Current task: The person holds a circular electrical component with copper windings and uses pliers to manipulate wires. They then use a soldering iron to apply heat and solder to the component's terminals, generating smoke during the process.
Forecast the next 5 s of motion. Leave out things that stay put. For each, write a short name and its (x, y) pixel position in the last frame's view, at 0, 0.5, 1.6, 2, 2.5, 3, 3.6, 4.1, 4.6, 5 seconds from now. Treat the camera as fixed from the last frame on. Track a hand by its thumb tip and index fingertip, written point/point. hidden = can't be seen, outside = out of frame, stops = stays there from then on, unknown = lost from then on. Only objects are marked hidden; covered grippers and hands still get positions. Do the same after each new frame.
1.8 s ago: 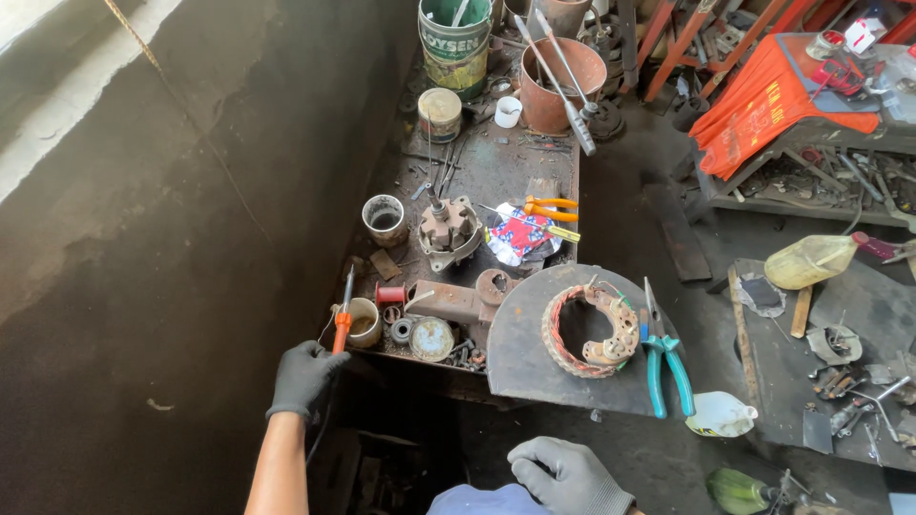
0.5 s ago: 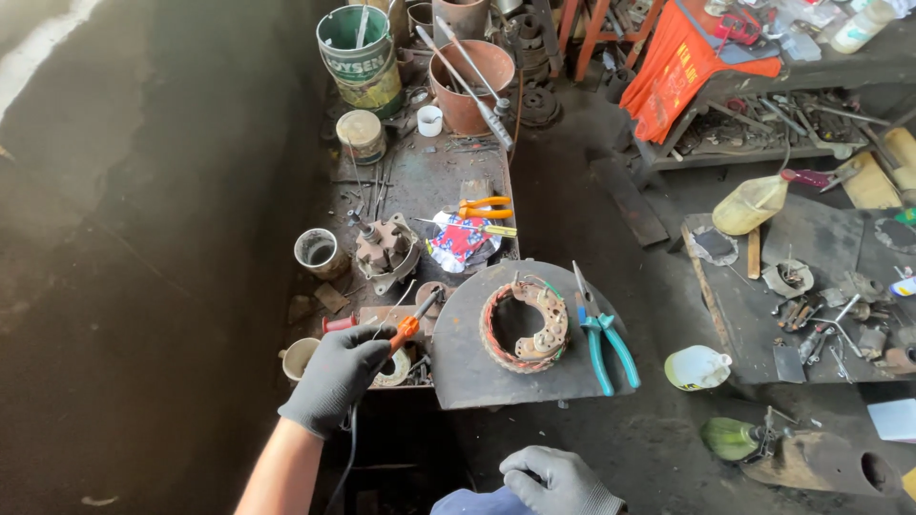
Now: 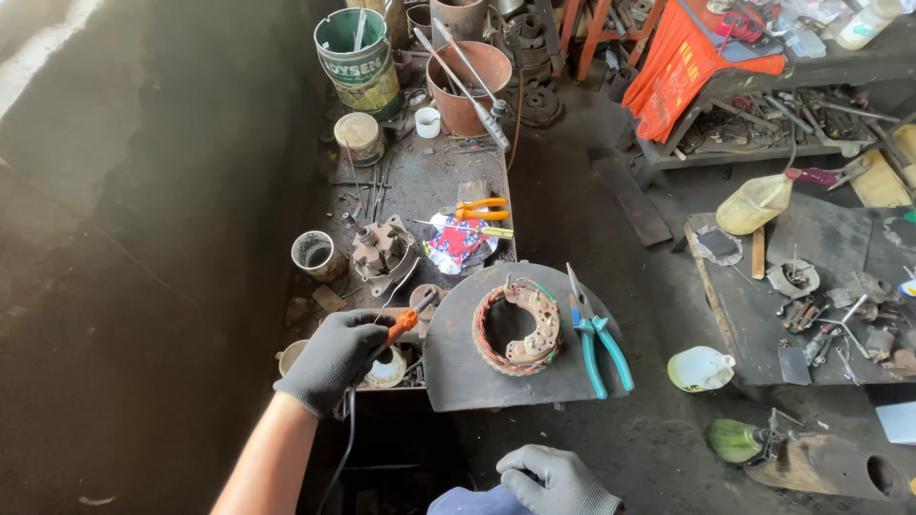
orange-handled soldering iron: (406, 319) (385, 393) (419, 425) (423, 435) (433, 442) (417, 500) outside (398, 476) stops
thin solder wire: (398, 289) (340, 424) (360, 472) (362, 492) (375, 493) hidden hidden outside outside outside
small blue blade piece: (575, 310) (575, 310) (575, 310) (575, 311) (584, 258) (453, 406) (433, 423) (458, 392) (442, 396) (439, 391)
left hand: (384, 335)/(401, 332) (359, 444)/(372, 404) (416, 470)/(413, 439) (423, 483)/(417, 449) (428, 487)/(428, 451) outside/(411, 507) outside outside/(384, 486) outside/(382, 483) outside/(383, 483)
right hand: (510, 474)/(504, 470) (594, 369)/(622, 336) (596, 321)/(605, 271) (576, 304)/(586, 283) (573, 250)/(585, 246) (469, 404)/(461, 404) (431, 417)/(445, 427) (458, 393)/(460, 395) (443, 388)/(455, 401) (441, 390)/(452, 404)

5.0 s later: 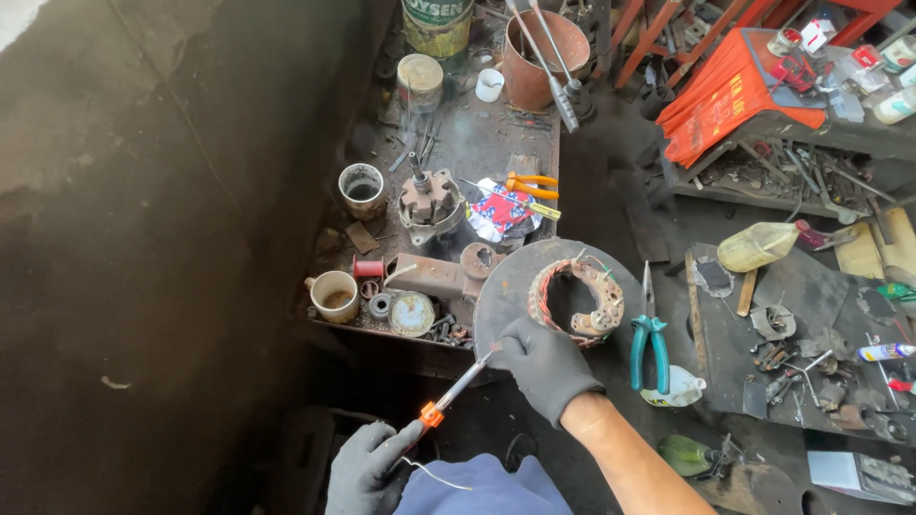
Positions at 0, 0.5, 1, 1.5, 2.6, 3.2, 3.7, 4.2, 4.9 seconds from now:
orange-handled soldering iron: (431, 415) (429, 413) (426, 412) (425, 412) (424, 414) (439, 402) (455, 397) (613, 403) (669, 470)
thin solder wire: (434, 476) (428, 469) (423, 466) (415, 461) (376, 418) (365, 423) (466, 442) (601, 467) (567, 400)
small blue blade piece: (495, 346) (494, 347) (492, 348) (487, 346) hidden hidden (624, 300) stops
left hand: (400, 464)/(418, 424) (411, 453)/(414, 419) (406, 448)/(410, 416) (404, 447)/(412, 416) (400, 438)/(418, 427) (418, 433)/(437, 419) (442, 439)/(446, 411) (606, 442)/(609, 404) (562, 425)/(540, 385)
right hand: (501, 345)/(509, 361) (500, 346)/(501, 357) (497, 346)/(495, 353) (491, 347)/(492, 354) (502, 342)/(496, 345) (671, 289)/(665, 289) (684, 326)/(675, 296) (581, 471)/(586, 440) outside/(642, 488)

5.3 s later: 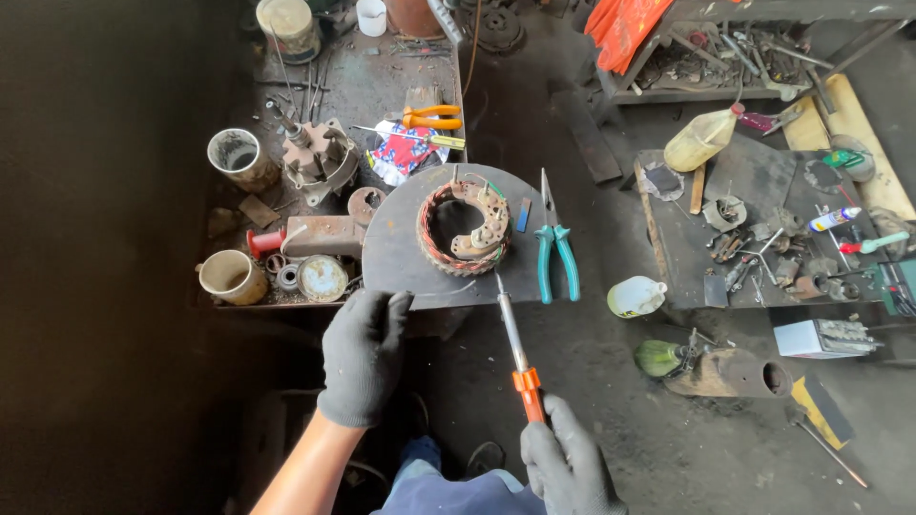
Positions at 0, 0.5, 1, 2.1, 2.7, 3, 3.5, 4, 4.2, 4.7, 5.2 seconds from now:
orange-handled soldering iron: (525, 381) (501, 362) (501, 354) (497, 357) (496, 357) (497, 355) (498, 355) (497, 355) (495, 356) stops
thin solder wire: (445, 293) (435, 268) (437, 265) (445, 264) (446, 265) (445, 265) (446, 265) (445, 264) (444, 265) (445, 263) (436, 268)
left hand: (404, 299)/(397, 309) (400, 272)/(396, 283) (405, 268)/(398, 282) (411, 265)/(399, 284) (413, 265)/(403, 283) (412, 265)/(399, 286) (412, 265)/(396, 289) (411, 264)/(400, 286) (411, 264)/(399, 284) (413, 262)/(402, 281) (399, 267)/(391, 285)
right hand: (532, 427)/(517, 421) (506, 408)/(498, 409) (506, 398)/(502, 410) (501, 393)/(479, 382) (499, 396)/(477, 386) (500, 393)/(476, 386) (506, 391)/(474, 384) (506, 391)/(476, 384) (505, 394)/(476, 385) (495, 396)/(473, 385) (492, 384)/(462, 372)

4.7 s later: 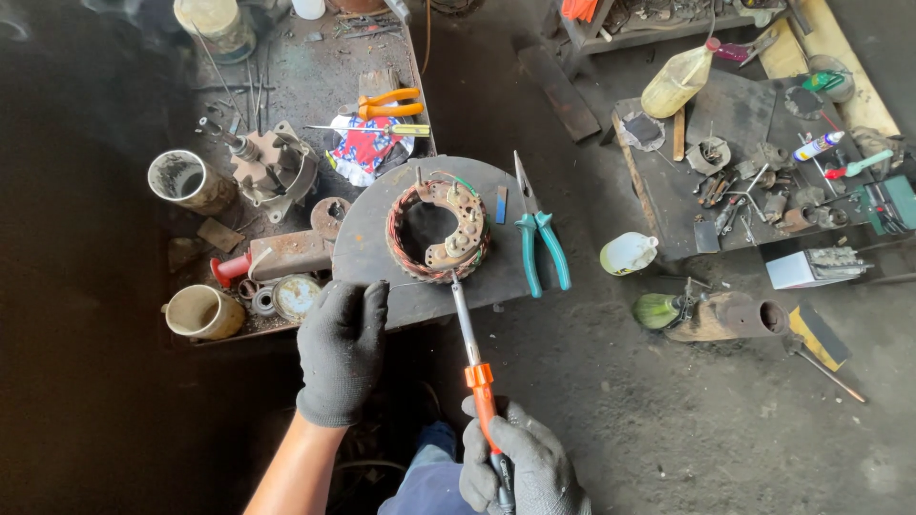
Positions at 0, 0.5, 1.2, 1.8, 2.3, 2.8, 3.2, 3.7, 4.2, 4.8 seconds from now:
orange-handled soldering iron: (478, 375) (474, 375) (461, 377) stops
left hand: (379, 289)/(370, 311) (364, 297)/(360, 316) (371, 290)/(363, 309) (374, 281)/(369, 290) (377, 279)/(372, 286) (381, 277)/(370, 297) (389, 272)/(385, 280) (389, 261)/(379, 286) (392, 258)/(376, 293) (389, 262)/(373, 296)
right hand: (486, 420)/(463, 408) (482, 407)/(449, 396) (460, 407)/(440, 392) (449, 416)/(435, 398) (459, 404)/(431, 399) (455, 408)/(427, 404) (457, 409)/(428, 403) stops

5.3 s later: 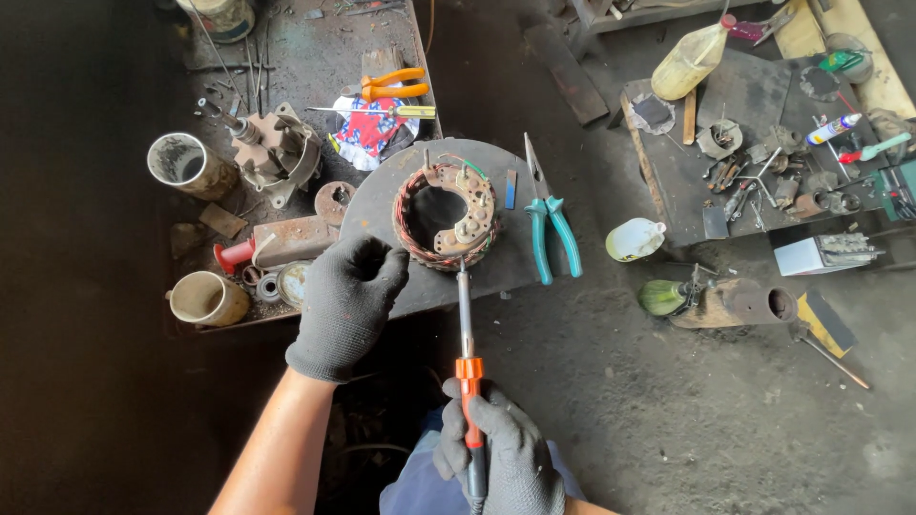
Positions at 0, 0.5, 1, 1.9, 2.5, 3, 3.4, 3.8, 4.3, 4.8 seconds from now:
thin solder wire: (431, 257) (431, 258) (416, 262) (441, 279) (437, 267) (440, 259) (443, 259) (442, 258) (407, 268) (407, 272)
left hand: (400, 253)/(380, 282) (400, 255)/(384, 281) (393, 264)/(388, 283) (416, 288)/(415, 284) (415, 264)/(406, 275) (415, 258)/(410, 260) (416, 259)/(412, 264) (400, 275)/(411, 263) (385, 268)/(385, 281) (378, 300)/(396, 281)
right hand: (473, 392)/(442, 388) (467, 398)/(445, 385) (472, 394)/(446, 385) (464, 393)/(449, 380) (466, 395)/(446, 382) (466, 396)/(446, 383) (467, 399)/(445, 386) (466, 401)/(443, 384) (472, 391)/(451, 381) (480, 399)/(461, 385)

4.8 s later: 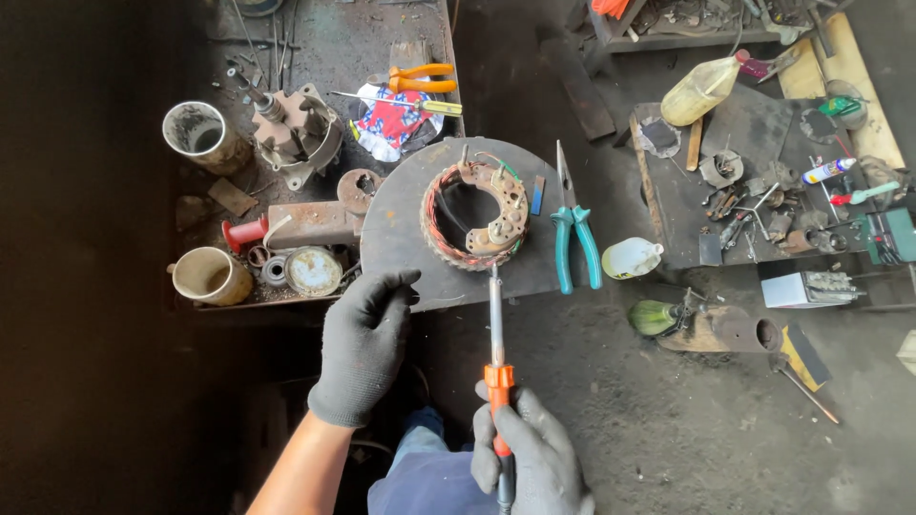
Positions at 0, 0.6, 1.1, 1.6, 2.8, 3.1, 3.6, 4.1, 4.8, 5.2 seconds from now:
orange-handled soldering iron: (498, 376) (527, 370) (525, 368) (530, 364) (537, 363) stops
thin solder wire: (432, 267) (465, 270) (473, 275) (478, 272) stops
left hand: (400, 293)/(420, 275) (445, 278)/(435, 285) (456, 283)/(444, 294) (458, 279)/(451, 288) stops
right hand: (495, 403)/(474, 388) (529, 400)/(507, 388) (529, 403)/(509, 394) (538, 393)/(513, 381) (548, 390)/(527, 399) (547, 393)/(532, 410) (549, 391)/(516, 381) (548, 396)/(555, 423) (549, 397)/(556, 422) (550, 393)/(553, 412)

